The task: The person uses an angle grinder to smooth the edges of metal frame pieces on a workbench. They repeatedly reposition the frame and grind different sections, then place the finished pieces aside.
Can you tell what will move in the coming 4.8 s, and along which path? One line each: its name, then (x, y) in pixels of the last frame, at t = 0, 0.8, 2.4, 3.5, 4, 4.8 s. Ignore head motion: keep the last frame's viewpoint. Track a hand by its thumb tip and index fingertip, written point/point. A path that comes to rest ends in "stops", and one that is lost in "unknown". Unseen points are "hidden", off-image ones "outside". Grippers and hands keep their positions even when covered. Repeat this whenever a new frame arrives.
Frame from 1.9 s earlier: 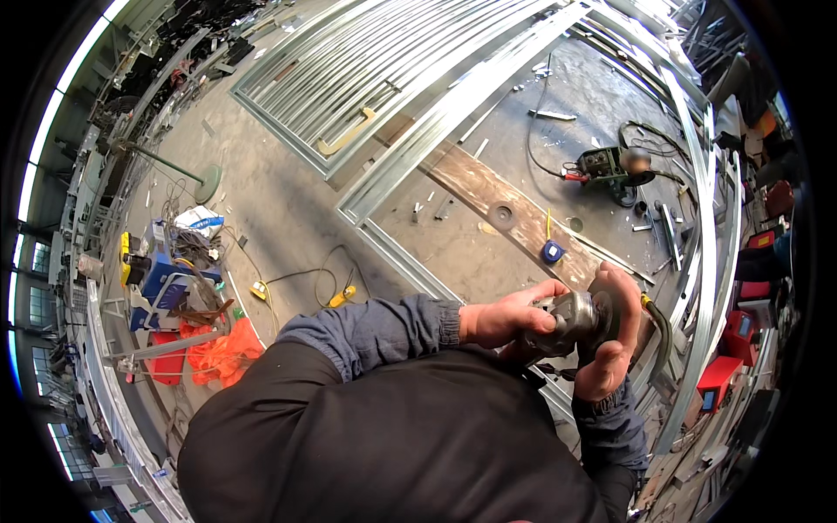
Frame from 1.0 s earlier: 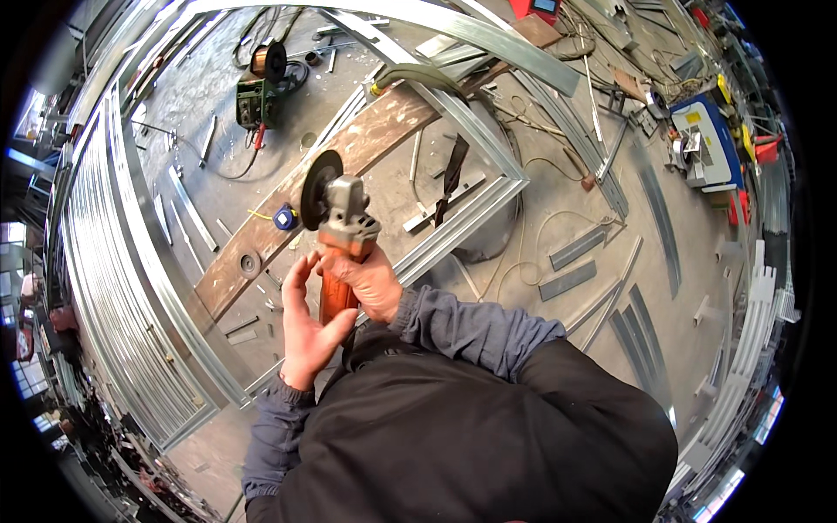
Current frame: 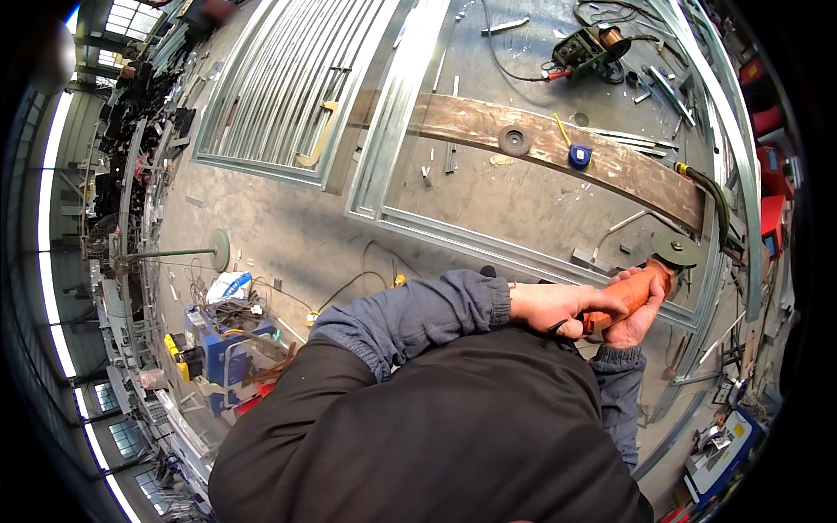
orange angle grinder: (638, 285) (642, 326) (662, 326) (671, 330) stops
left hand: (580, 333)/(628, 311) (606, 341)/(643, 309) (643, 350)/(663, 316) (658, 354)/(674, 319) (664, 353)/(679, 319) (671, 361)/(679, 323)
right hand: (655, 278)/(639, 271) (646, 312)/(640, 303) (664, 312)/(657, 305) (676, 317)/(665, 306) stops

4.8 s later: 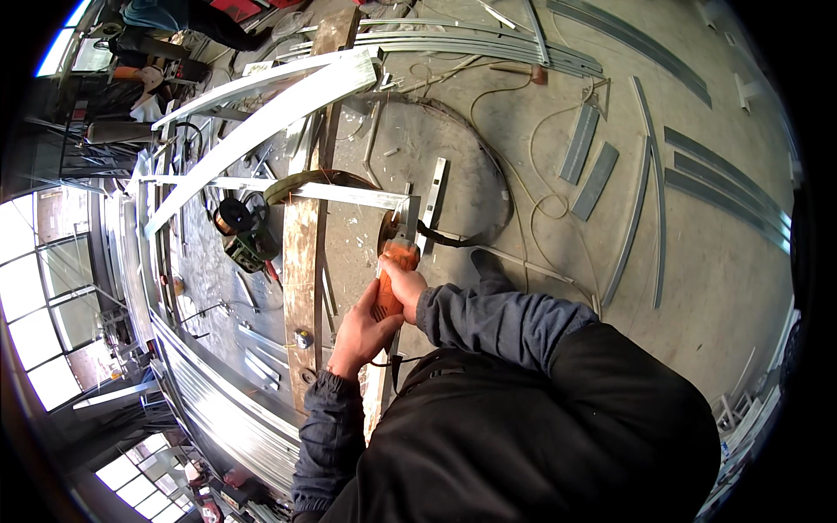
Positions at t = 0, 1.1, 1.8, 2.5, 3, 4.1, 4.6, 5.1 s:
orange angle grinder: (396, 264) (396, 263) (398, 274) (395, 300) (372, 345) (347, 341) (318, 434) (338, 444)
left hand: (401, 317)/(376, 283) (401, 318)/(378, 284) (401, 328)/(376, 291) (398, 358)/(372, 318) (391, 398)/(358, 365) (386, 383)/(343, 365) (359, 446)/(341, 431) (395, 405)/(386, 396)
right hand: (383, 256)/(381, 265) (384, 256)/(381, 268) (385, 266)/(384, 278) (381, 296)/(377, 302) (361, 348)/(366, 350) (340, 346)/(347, 341) (324, 440)/(320, 432) (346, 451)/(342, 440)

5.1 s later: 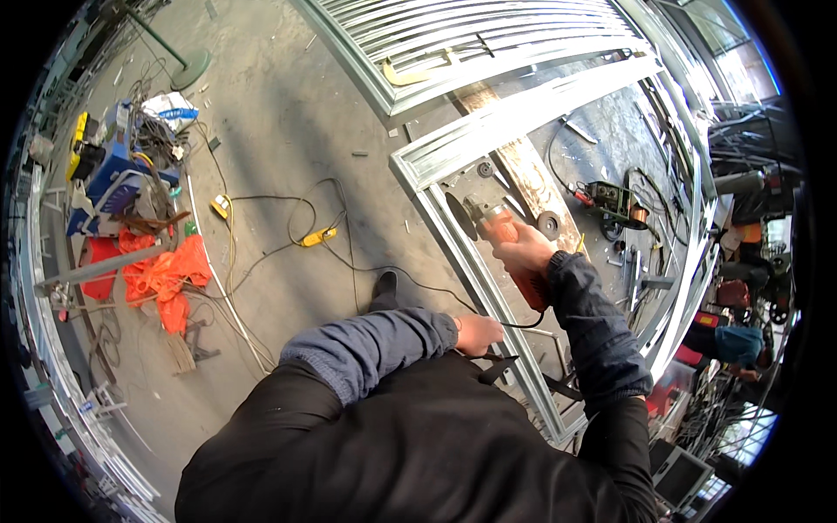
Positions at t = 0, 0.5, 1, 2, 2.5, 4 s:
orange angle grinder: (507, 245) (504, 237) (497, 234) (495, 229) (496, 228) (507, 231)
left hand: (482, 345)/(494, 340) (504, 344)/(506, 342) (515, 337)/(524, 295) (532, 327)/(536, 303) (535, 325)/(538, 298) (530, 342)/(540, 314)
right hand: (497, 253)/(500, 240) (492, 241)/(497, 236) (486, 241)/(492, 236) (481, 232)/(487, 235) (479, 231)/(484, 232) (493, 234)/(494, 229)

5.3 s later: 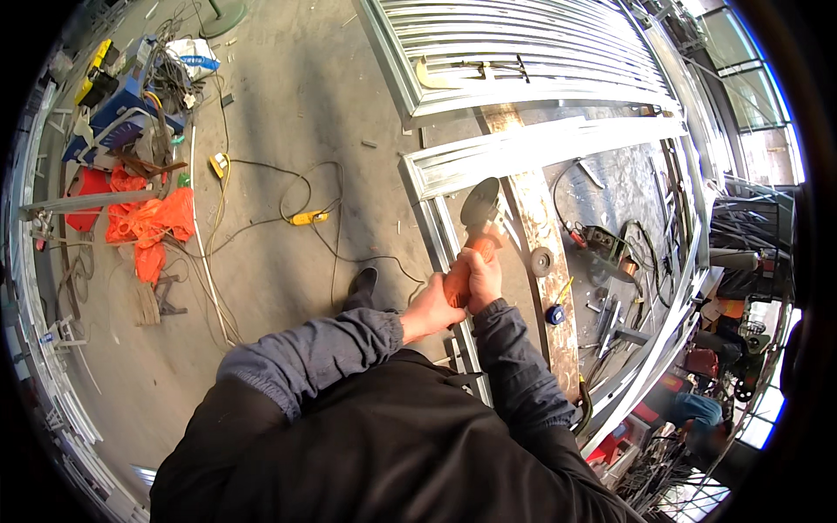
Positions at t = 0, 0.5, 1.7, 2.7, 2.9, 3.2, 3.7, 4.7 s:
orange angle grinder: (473, 254) (449, 257) (396, 218) (407, 207) (410, 206) (391, 204) (397, 204) (396, 196)
left hand: (465, 313)/(453, 288) (415, 305)/(413, 269) (355, 256)/(368, 212) (376, 248)/(391, 203) (385, 249)/(398, 205) (356, 250)/(371, 201) (363, 244)/(375, 201) (362, 235)/(374, 194)
right hand: (465, 250)/(471, 246) (440, 247)/(445, 245) (393, 219)/(387, 211) (401, 202)/(390, 199) (400, 197)/(392, 196) (385, 203)/(384, 199) (392, 202)/(393, 199) (390, 194)/(391, 196)

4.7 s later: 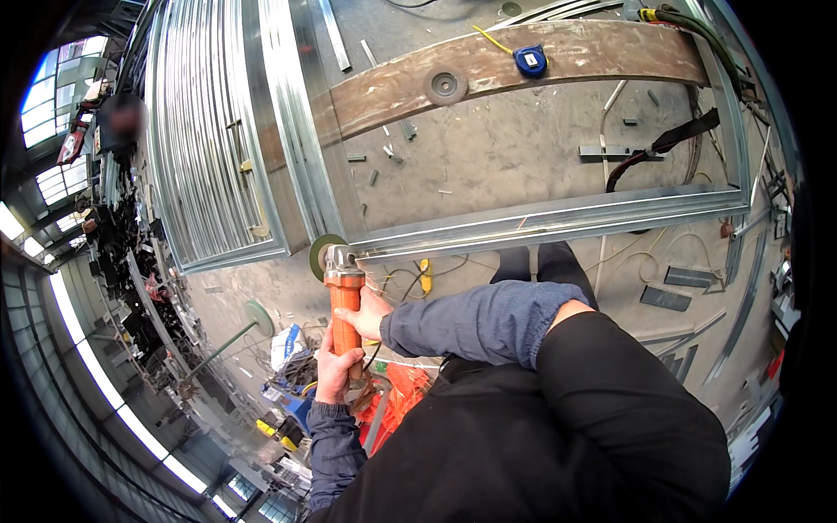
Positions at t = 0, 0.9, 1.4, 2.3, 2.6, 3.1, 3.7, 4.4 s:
orange angle grinder: (344, 298) (344, 298) (346, 318) (373, 220) (441, 137) (420, 174) (413, 181) (414, 179)
left hand: (361, 350)/(341, 317) (359, 350)/(342, 317) (398, 368)/(343, 342) (436, 262)/(417, 243) (505, 220)/(500, 182) (542, 233)/(521, 226) (542, 232)/(524, 224) (543, 233)/(535, 223)
right hand: (337, 310)/(352, 290) (334, 309)/(343, 287) (332, 333)/(343, 299) (349, 232)/(359, 207) (416, 157)/(420, 151) (416, 190)/(416, 187) stops

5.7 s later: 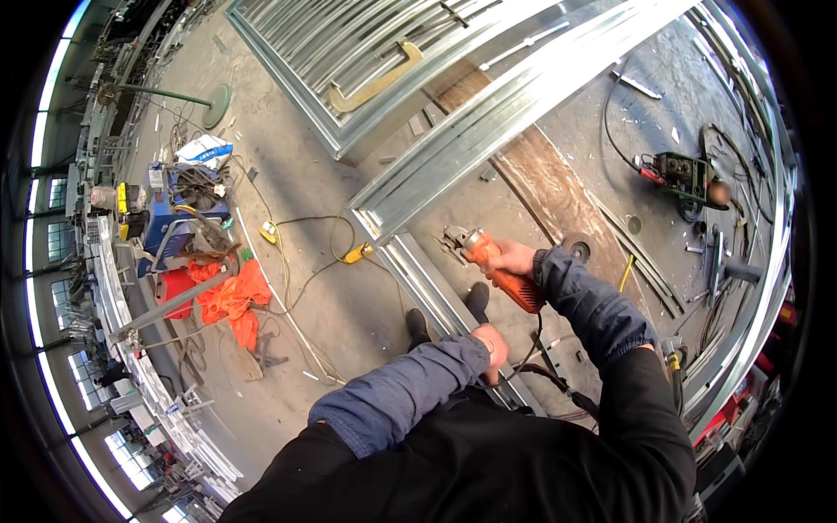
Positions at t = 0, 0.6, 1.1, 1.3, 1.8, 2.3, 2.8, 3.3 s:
orange angle grinder: (494, 263) (496, 268) (532, 280) (539, 287) (580, 384) (510, 500) (523, 492) (542, 482)
left hand: (489, 382)/(494, 356) (482, 382)/(484, 359) (481, 379)/(483, 357) (480, 377)/(481, 355) (483, 366)/(486, 345) (487, 360)/(485, 343) (542, 384)/(525, 357) (539, 371)/(536, 357)
right hand: (482, 269)/(476, 260) (488, 273)/(478, 263) (528, 283)/(517, 270) (537, 290)/(526, 276) (582, 386)/(580, 365) (515, 505)/(518, 489) (530, 498)/(533, 484) (552, 485)/(553, 475)

